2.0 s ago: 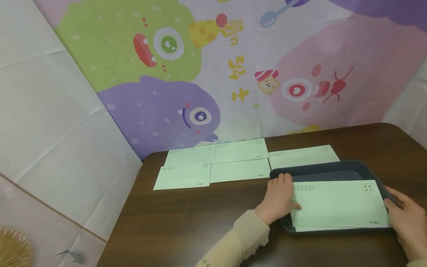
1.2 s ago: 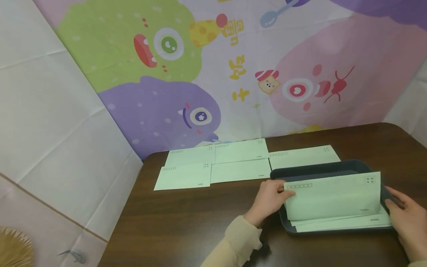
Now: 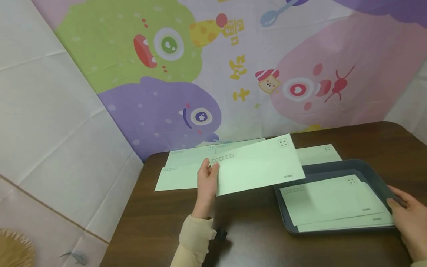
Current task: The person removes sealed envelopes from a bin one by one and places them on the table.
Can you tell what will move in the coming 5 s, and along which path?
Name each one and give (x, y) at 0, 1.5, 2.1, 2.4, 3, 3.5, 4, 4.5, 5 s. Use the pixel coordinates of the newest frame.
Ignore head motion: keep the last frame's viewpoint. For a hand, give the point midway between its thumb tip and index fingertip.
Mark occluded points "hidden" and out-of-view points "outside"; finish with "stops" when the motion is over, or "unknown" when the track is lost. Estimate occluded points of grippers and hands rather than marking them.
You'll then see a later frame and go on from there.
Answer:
pale green envelope: (257, 165) (241, 193) stops
left hand: (215, 163) (210, 184) (210, 189) (209, 185) (210, 189) (212, 188) (237, 189) (285, 196) (290, 202)

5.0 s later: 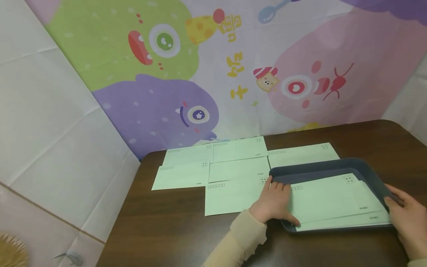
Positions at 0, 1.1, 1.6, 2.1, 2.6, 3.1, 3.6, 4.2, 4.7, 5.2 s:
pale green envelope: (326, 198) (329, 198) (338, 205) (337, 195) (320, 186) (279, 178) (239, 180) (193, 186) (177, 197) (175, 201)
left hand: (288, 201) (290, 190) (298, 209) (289, 187) (269, 170) (235, 166) (201, 166) (161, 177) (149, 185) (146, 191)

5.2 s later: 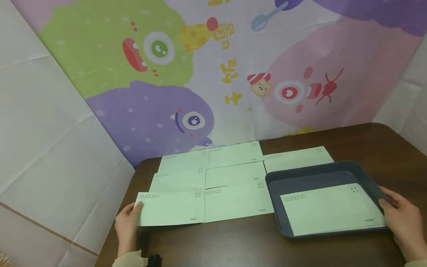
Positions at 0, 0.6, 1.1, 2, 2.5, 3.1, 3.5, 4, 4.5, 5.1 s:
left hand: (141, 199) (142, 206) (143, 214) (145, 209) (184, 182) (277, 193) (286, 204) (284, 208) (284, 201) (283, 195)

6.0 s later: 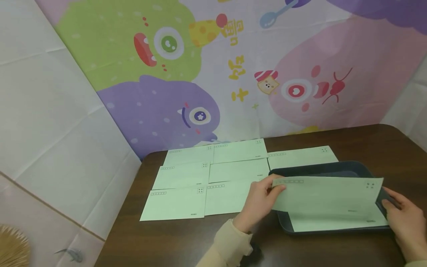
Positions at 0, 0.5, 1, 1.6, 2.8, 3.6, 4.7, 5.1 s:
pale green envelope: (326, 194) (306, 200) (282, 206) (250, 203) (243, 229) (244, 233) (252, 231) (252, 231)
left hand: (281, 181) (259, 176) (238, 180) (211, 186) (209, 212) (206, 214) (249, 201) (288, 199)

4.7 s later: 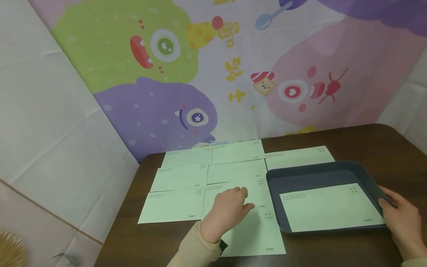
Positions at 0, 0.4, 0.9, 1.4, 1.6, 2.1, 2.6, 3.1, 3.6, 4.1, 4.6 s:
pale green envelope: (330, 207) (330, 207) (334, 207) (332, 205) (332, 204) (328, 202) (335, 207) (321, 187) (292, 192) (238, 207) (190, 216)
left hand: (246, 201) (285, 199) (289, 206) (288, 206) (288, 199) (288, 199) (285, 209) (269, 183) (239, 170) (199, 179) (158, 199)

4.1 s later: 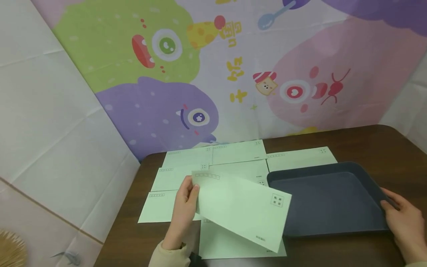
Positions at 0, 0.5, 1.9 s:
pale green envelope: (240, 208) (191, 216) (170, 238)
left hand: (199, 180) (158, 199) (137, 229)

